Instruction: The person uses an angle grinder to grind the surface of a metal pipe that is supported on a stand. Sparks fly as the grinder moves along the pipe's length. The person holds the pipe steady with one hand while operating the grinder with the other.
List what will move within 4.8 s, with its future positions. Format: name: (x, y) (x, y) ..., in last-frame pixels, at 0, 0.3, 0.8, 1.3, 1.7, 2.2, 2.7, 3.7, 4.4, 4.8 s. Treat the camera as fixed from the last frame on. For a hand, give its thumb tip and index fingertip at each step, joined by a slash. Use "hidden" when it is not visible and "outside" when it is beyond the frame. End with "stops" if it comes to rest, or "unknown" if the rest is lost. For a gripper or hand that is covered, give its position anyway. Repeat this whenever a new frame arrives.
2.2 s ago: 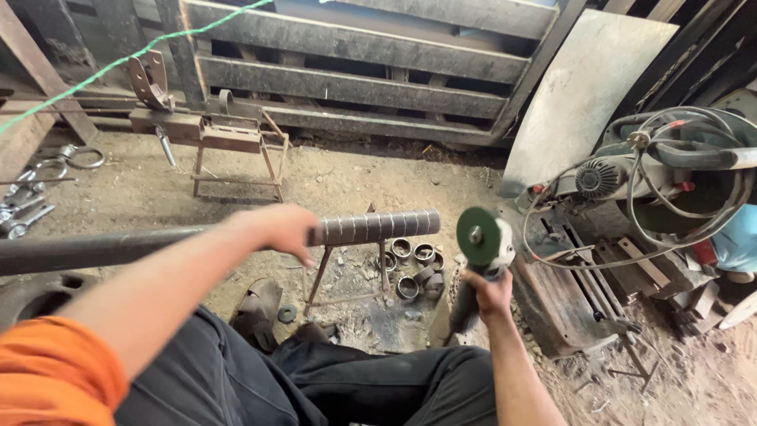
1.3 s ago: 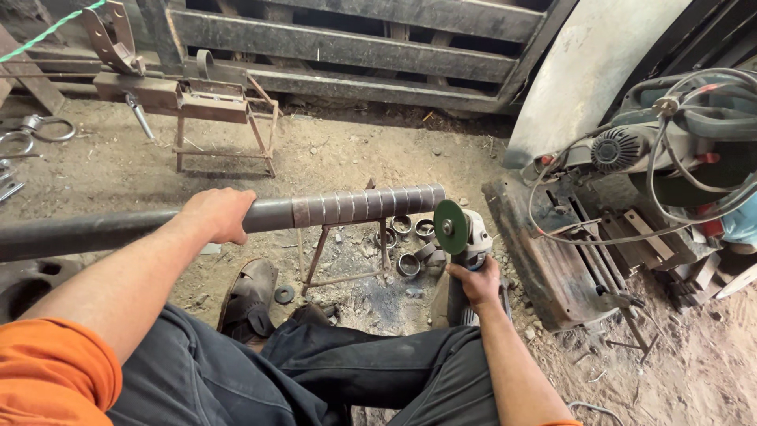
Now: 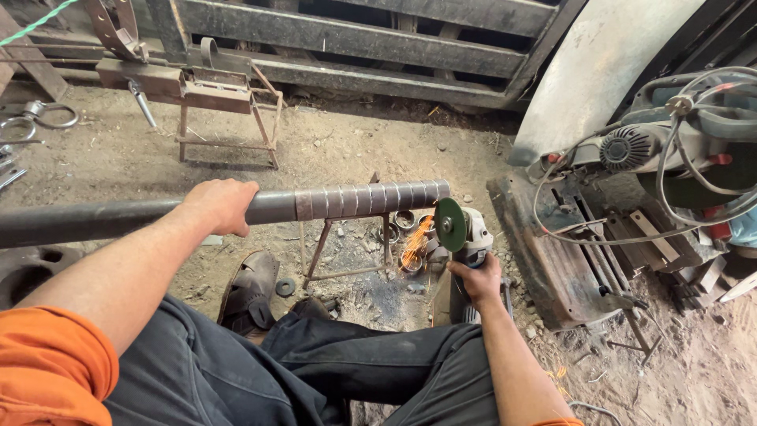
left hand: (242, 234)/(244, 200) (242, 233)/(245, 200) (243, 232)/(246, 197) (248, 233)/(249, 195) (248, 233)/(244, 196) (252, 232)/(250, 192) (258, 234)/(257, 188) stops

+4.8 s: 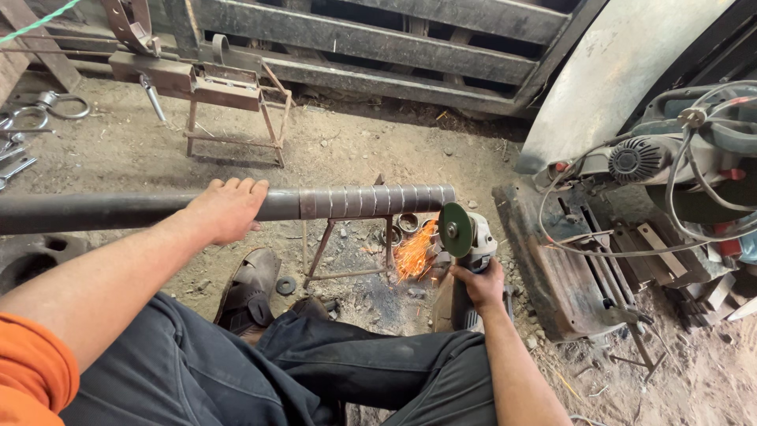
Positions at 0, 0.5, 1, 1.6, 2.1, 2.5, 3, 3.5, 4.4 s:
left hand: (259, 230)/(263, 182) (261, 233)/(264, 186) (261, 231)/(260, 195) (261, 231)/(265, 186) (261, 227)/(262, 190) (260, 230)/(259, 197) (259, 228)/(262, 192) (260, 229)/(258, 196) (260, 226)/(265, 186)

